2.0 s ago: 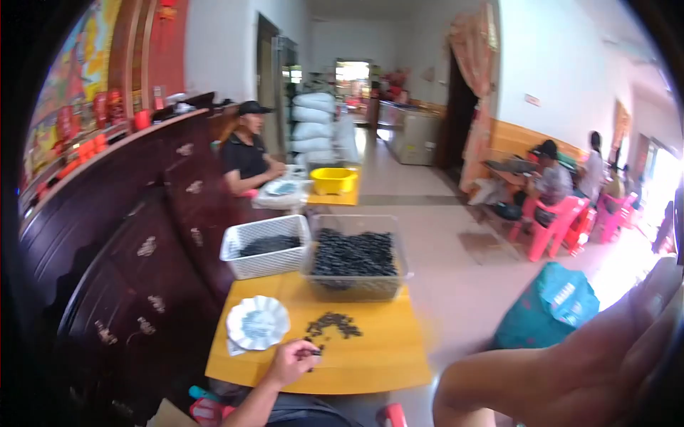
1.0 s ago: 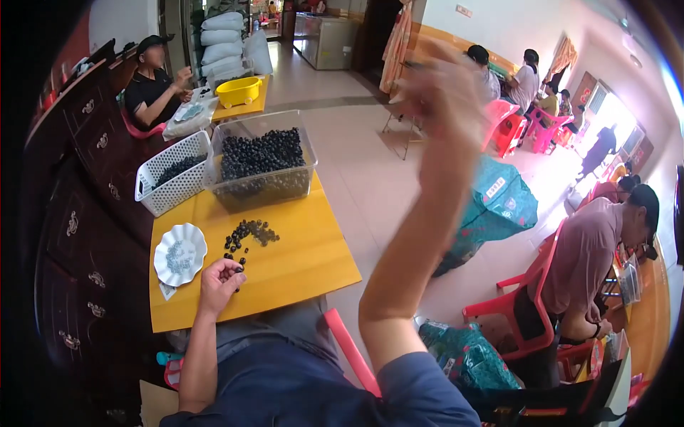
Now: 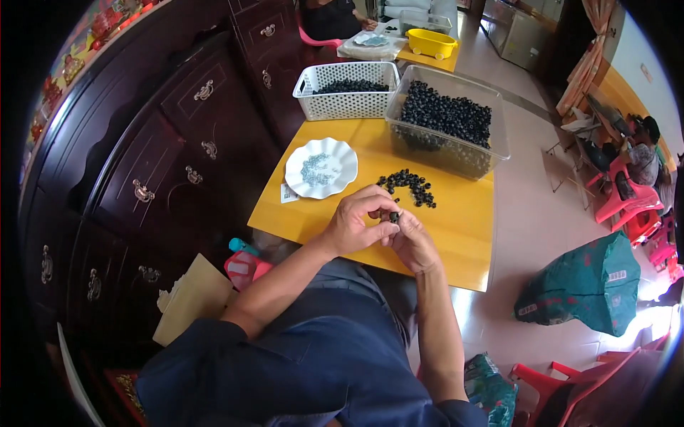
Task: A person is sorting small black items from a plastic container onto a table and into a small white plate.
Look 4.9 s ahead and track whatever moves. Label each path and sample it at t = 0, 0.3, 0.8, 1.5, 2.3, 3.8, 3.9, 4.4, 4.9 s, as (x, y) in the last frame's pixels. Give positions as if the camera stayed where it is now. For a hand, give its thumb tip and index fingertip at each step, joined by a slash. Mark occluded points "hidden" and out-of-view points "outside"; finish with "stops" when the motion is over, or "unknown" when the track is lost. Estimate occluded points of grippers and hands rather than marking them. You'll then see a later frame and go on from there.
small black plastic ring: (394, 217) (393, 220) (390, 223) (389, 219) (385, 216) (388, 166) (389, 166) (385, 192) hidden
left hand: (393, 225)/(394, 212) (394, 229)/(397, 214) (390, 231)/(391, 220) (389, 225)/(388, 216) (385, 220)/(385, 210) (386, 177)/(395, 168) (387, 177)/(395, 169) (381, 196)/(389, 194) (342, 87)/(346, 79)

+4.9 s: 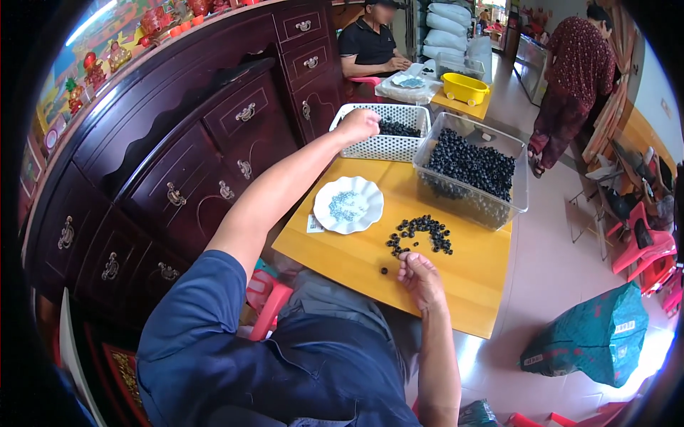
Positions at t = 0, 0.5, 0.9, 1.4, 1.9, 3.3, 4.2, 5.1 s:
left hand: (380, 130)/(384, 123) (359, 204)/(360, 201) (366, 209)/(368, 207) (371, 203)/(369, 202) (393, 257)/(391, 252) (385, 267)/(386, 263) (385, 278)/(386, 273) (385, 275)/(386, 271)
right hand: (413, 256)/(405, 257) (415, 255)/(407, 256) (417, 255)/(408, 255) (416, 256)/(407, 257) (410, 254)/(400, 258) (421, 237)/(425, 239) (448, 248)/(449, 243) (439, 252)/(442, 250)

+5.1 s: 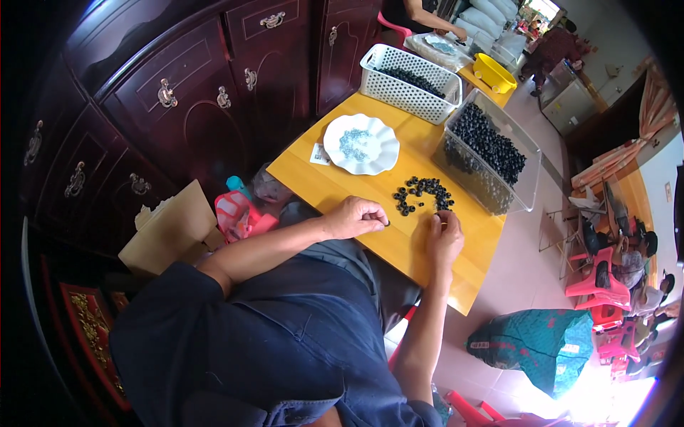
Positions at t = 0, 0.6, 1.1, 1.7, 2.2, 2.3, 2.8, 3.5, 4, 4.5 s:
small black plastic ring: (441, 222) (407, 230) (405, 230) (403, 233) (410, 232) (418, 230) (419, 228) (432, 229) (425, 229) (411, 227)
left hand: (382, 227)/(383, 223) (396, 223)/(397, 218) (398, 227)/(400, 222) (399, 232)/(400, 226) (394, 210)/(396, 207) (393, 203)/(394, 201) (396, 207)/(396, 207) (397, 209)/(396, 207) (396, 206)/(395, 203) (404, 227)/(405, 220)
right hand: (437, 217)/(440, 216) (411, 233)/(413, 224) (407, 234)/(407, 226) (404, 235)/(402, 228) (415, 235)/(412, 229) (423, 234)/(419, 227) (427, 233)/(422, 224) (437, 234)/(434, 224) (433, 233)/(429, 223) (417, 231)/(416, 222)

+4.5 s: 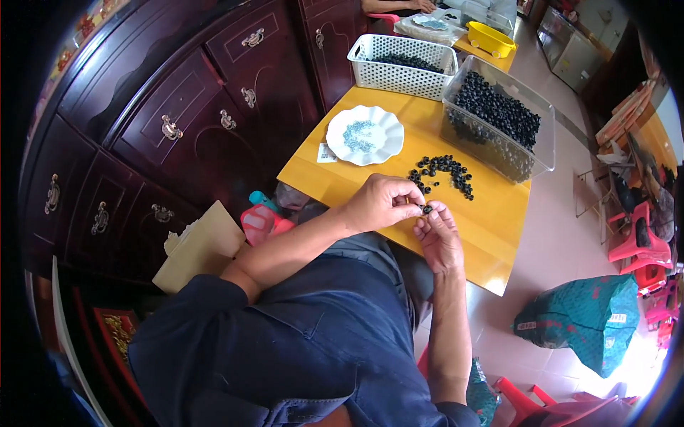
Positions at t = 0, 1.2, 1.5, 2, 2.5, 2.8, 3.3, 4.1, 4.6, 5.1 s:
small black plastic ring: (426, 209) (419, 217) (417, 218) (416, 221) (423, 225) (430, 227) (407, 126) hidden hidden hidden
left hand: (417, 210)/(417, 202) (416, 226)/(422, 210) (416, 229)/(429, 212) (416, 231)/(417, 219) (423, 233)/(425, 220) (426, 236)/(430, 227) (410, 131)/(410, 127) (407, 187)/(409, 180) (416, 200)/(421, 194) (425, 199)/(427, 194)
right hand: (434, 212)/(432, 204) (427, 219)/(423, 211) (425, 218)/(425, 212) (423, 220)/(426, 218) (431, 225)/(433, 223) (435, 228)/(437, 225) (436, 209)/(433, 207) (450, 210)/(445, 209) (455, 211)/(450, 209) (455, 210)/(450, 210)

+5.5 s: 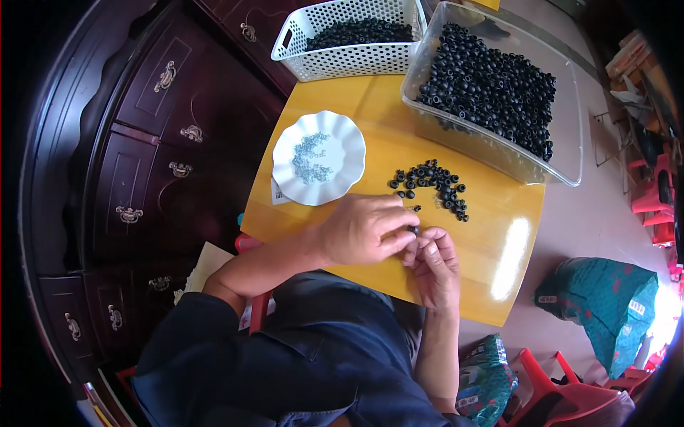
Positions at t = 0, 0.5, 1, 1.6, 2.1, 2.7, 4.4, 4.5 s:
small black plastic ring: (414, 230) (440, 240) (441, 235) (438, 235) (433, 244) (441, 252) (450, 241) (449, 241)
left hand: (410, 235)/(416, 224) (409, 217)/(415, 207) (410, 211)/(403, 209) (425, 229)/(423, 226) (426, 240)/(428, 235) (410, 212)/(409, 205) (413, 199)/(414, 194) (411, 196)/(413, 190)
right hand: (431, 245)/(426, 235) (449, 239)/(441, 231) (445, 240)/(444, 223) (441, 242)/(442, 223) (434, 245)/(436, 236) (449, 256)/(445, 240) (454, 244)/(456, 233) (454, 244)/(455, 232)

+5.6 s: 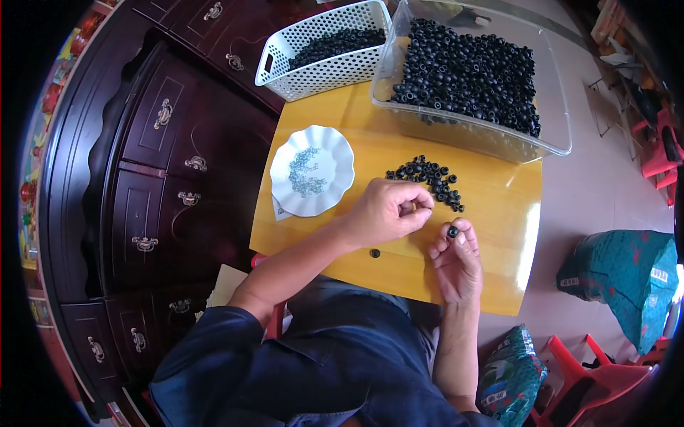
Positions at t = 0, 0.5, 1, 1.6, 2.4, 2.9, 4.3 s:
small black plastic ring: (453, 232) (446, 234) (442, 234) (441, 238) (442, 233) (432, 241) (434, 248)
left hand: (426, 213)/(427, 209) (437, 233)/(439, 230) (433, 231)/(437, 229) (432, 235)/(439, 232) (429, 234)/(434, 232) (426, 250)/(436, 234) (431, 259)/(432, 246)
right hand: (459, 237)/(458, 223) (450, 236)/(449, 225) (448, 237)/(448, 227) (448, 238)/(446, 228) (446, 238)/(445, 228) (440, 241)/(443, 230) (444, 249)/(447, 244)

